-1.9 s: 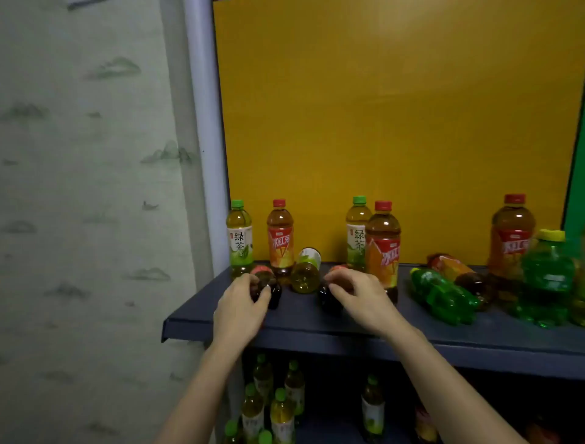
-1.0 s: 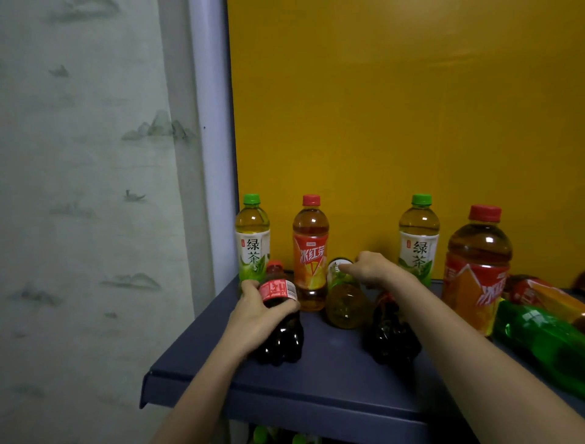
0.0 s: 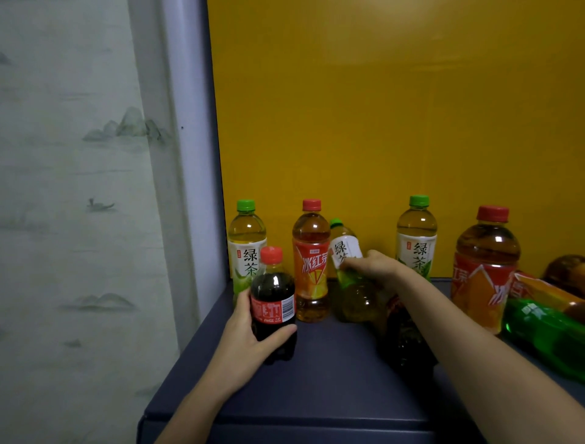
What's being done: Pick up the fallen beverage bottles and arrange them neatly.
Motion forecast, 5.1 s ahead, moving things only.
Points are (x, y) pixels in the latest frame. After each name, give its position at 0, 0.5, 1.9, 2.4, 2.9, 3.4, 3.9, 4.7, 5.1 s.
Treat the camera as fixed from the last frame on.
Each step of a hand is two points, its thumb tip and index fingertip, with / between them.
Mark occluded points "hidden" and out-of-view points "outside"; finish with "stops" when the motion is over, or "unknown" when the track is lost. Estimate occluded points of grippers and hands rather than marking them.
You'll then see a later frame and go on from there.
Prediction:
small cola bottle: (273, 306) (272, 305) (295, 310) (295, 310) (295, 310) (295, 310) hidden hidden hidden
green tea bottle: (350, 272) (348, 259) (347, 251) stops
small cola bottle: (406, 337) (406, 337) (401, 336) (403, 307) stops
green Sprite bottle: (547, 335) (547, 335) (553, 342) (536, 335) (549, 299) (537, 302) stops
iced black tea bottle: (547, 293) (547, 293) (547, 293) (547, 293) (547, 293) (547, 293) (547, 293) (551, 311) (546, 270)
left hand: (296, 327)/(272, 279) (295, 326)/(271, 279) (445, 318)/(395, 321) (434, 308)/(390, 279) (432, 316)/(381, 277) (507, 330)/(516, 332) outside outside/(542, 300) outside/(530, 261)
right hand: (341, 267)/(349, 269) (342, 274)/(360, 251) (518, 321)/(527, 291) (520, 335)/(529, 294) (534, 301)/(563, 266) (569, 321)/(563, 282) outside outside outside

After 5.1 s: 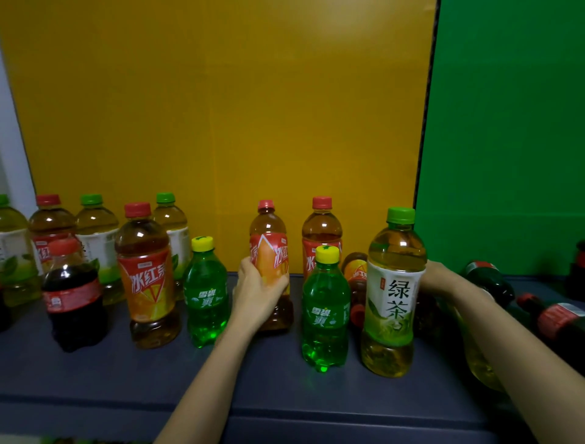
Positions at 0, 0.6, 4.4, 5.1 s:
iced black tea bottle: (270, 265) (270, 264) (277, 244) (277, 244)
iced black tea bottle: (428, 311) (433, 317) (436, 260) (436, 260)
green tea bottle: (482, 348) (482, 348) (504, 339) (476, 340)
small cola bottle: (558, 328) (558, 328) (558, 328) outside
left hand: (286, 273)/(254, 256) (295, 289)/(254, 254) (568, 380)/(511, 317) (535, 334)/(476, 332)
right hand: (393, 281)/(402, 288) (403, 282)/(411, 286) (413, 262)/(411, 264) (553, 316)/(563, 300)

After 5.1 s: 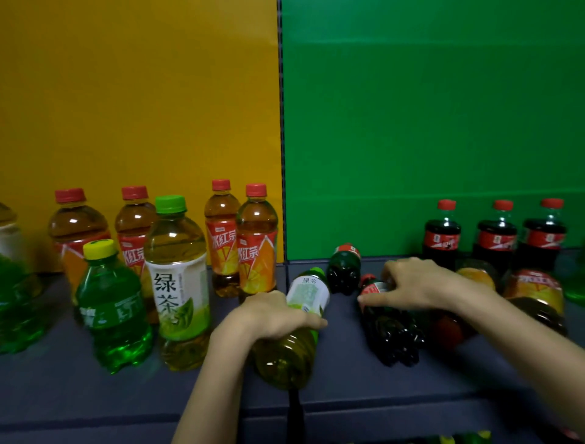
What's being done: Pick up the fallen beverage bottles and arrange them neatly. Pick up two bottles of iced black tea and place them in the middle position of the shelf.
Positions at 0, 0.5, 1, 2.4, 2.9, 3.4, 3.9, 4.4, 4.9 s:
green tea bottle: (296, 325) (304, 303) (314, 279) (318, 278) stops
small cola bottle: (388, 320) (388, 315) (393, 293) (388, 293) stops
small cola bottle: (344, 268) (344, 268) (344, 268) (333, 270) (361, 233) (374, 254) stops
iced black tea bottle: (471, 291) (471, 291) (471, 291) (471, 291) (471, 291) (471, 291) (471, 291) (478, 299) (505, 288)
iced black tea bottle: (535, 298) (535, 298) (535, 298) (535, 298) (535, 298) (535, 298) (535, 298) (513, 312) (560, 318)
left hand: (328, 316)/(291, 317) (324, 304)/(308, 303) (341, 317)/(305, 271) (378, 321)/(316, 271) (366, 331)/(322, 283) (416, 342)/(394, 328) (506, 310)/(456, 268) (500, 333)/(453, 294) (543, 312)/(492, 269)
right hand: (355, 297)/(384, 280) (360, 302)/(386, 281) (364, 308)/(399, 252) (329, 262)/(341, 273) (356, 260)/(357, 233) (471, 235)/(454, 229) (568, 270)/(574, 277) (520, 275)/(524, 269) (542, 278)/(532, 270)

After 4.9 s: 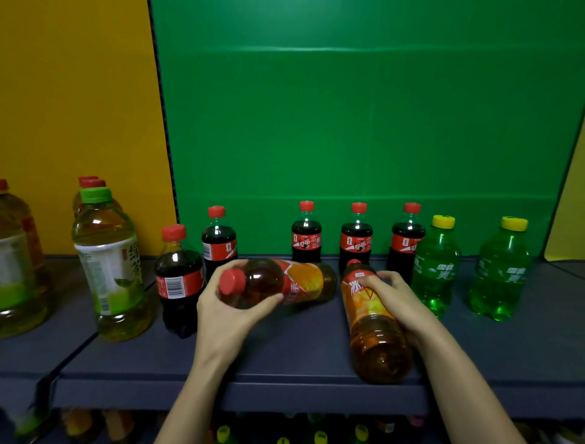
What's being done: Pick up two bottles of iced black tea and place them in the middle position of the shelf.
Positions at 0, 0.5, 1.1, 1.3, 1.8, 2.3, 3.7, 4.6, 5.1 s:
iced black tea bottle: (279, 283) (292, 260) (297, 256) (297, 256) (299, 251) (301, 249) outside outside outside
iced black tea bottle: (373, 319) (375, 263) (362, 253) (362, 254) (361, 252) (376, 257) outside outside outside
left hand: (286, 305)/(257, 263) (307, 227)/(291, 204) (316, 273)/(298, 242) (314, 287)/(298, 251) (322, 269)/(299, 240) (331, 270)/(301, 234) unknown
right hand: (357, 279)/(370, 272) (373, 240)/(394, 213) (356, 283)/(365, 243) (356, 291)/(361, 256) (342, 269)/(356, 237) (346, 274)/(371, 237) outside outside outside

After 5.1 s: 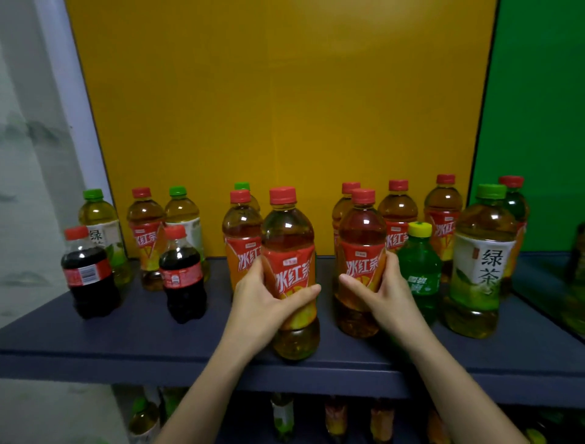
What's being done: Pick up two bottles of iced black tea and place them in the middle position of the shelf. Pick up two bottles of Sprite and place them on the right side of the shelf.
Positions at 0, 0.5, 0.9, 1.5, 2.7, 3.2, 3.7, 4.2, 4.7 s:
green Sprite bottle: (291, 273) (291, 273) (291, 273) (287, 279) (275, 133) (329, 166) outside outside outside
iced black tea bottle: (290, 273) (309, 272) (311, 276) (311, 276) (311, 276) (311, 276) (311, 276) hidden hidden
green Sprite bottle: (419, 273) (419, 273) (419, 273) (414, 279) (439, 205) (516, 219) outside hidden outside
left hand: (322, 290)/(294, 254) (339, 289)/(302, 253) (278, 227)/(273, 210) (300, 247)/(308, 231) (276, 96)/(271, 79) (343, 84)/(356, 80) outside outside outside
right hand: (339, 277)/(365, 242) (384, 299)/(382, 265) (404, 264)/(434, 223) (389, 281)/(423, 239) (409, 213)/(460, 163) (493, 225)/(542, 152) outside unknown

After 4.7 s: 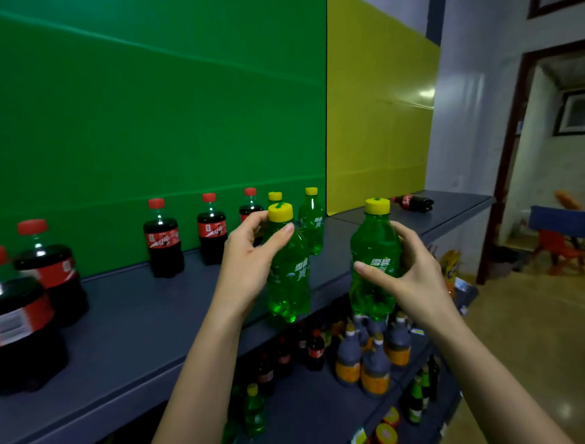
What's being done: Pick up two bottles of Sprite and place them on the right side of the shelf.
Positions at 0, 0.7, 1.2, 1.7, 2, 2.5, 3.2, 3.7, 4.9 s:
green Sprite bottle: (287, 265) (307, 238) (301, 236) (296, 239) (296, 239) (296, 239) (296, 239) (296, 239) hidden
green Sprite bottle: (375, 260) (334, 229) (324, 230) (323, 233) (323, 233) (323, 233) (323, 233) (323, 233) hidden
small cola bottle: (212, 229) (212, 229) (212, 229) (212, 229) (212, 229) (213, 229) (222, 195) (167, 231) (134, 263)
small cola bottle: (250, 212) (250, 212) (250, 212) (250, 212) (250, 212) (252, 219) (249, 195) (219, 206) (181, 255)
left hand: (294, 225)/(293, 213) (307, 210)/(305, 204) (310, 215)/(288, 203) (312, 228)/(284, 222) (225, 194)/(222, 191) (221, 199)/(212, 192) (224, 167)/(210, 157) (174, 194)/(156, 183) outside
right hand: (355, 268)/(377, 217) (331, 234)/(337, 204) (326, 236)/(329, 206) (340, 216)/(345, 189) (302, 153)/(294, 150) (248, 194)/(240, 187) (241, 170)/(237, 163) (203, 170)/(195, 168) (116, 214)/(101, 211)

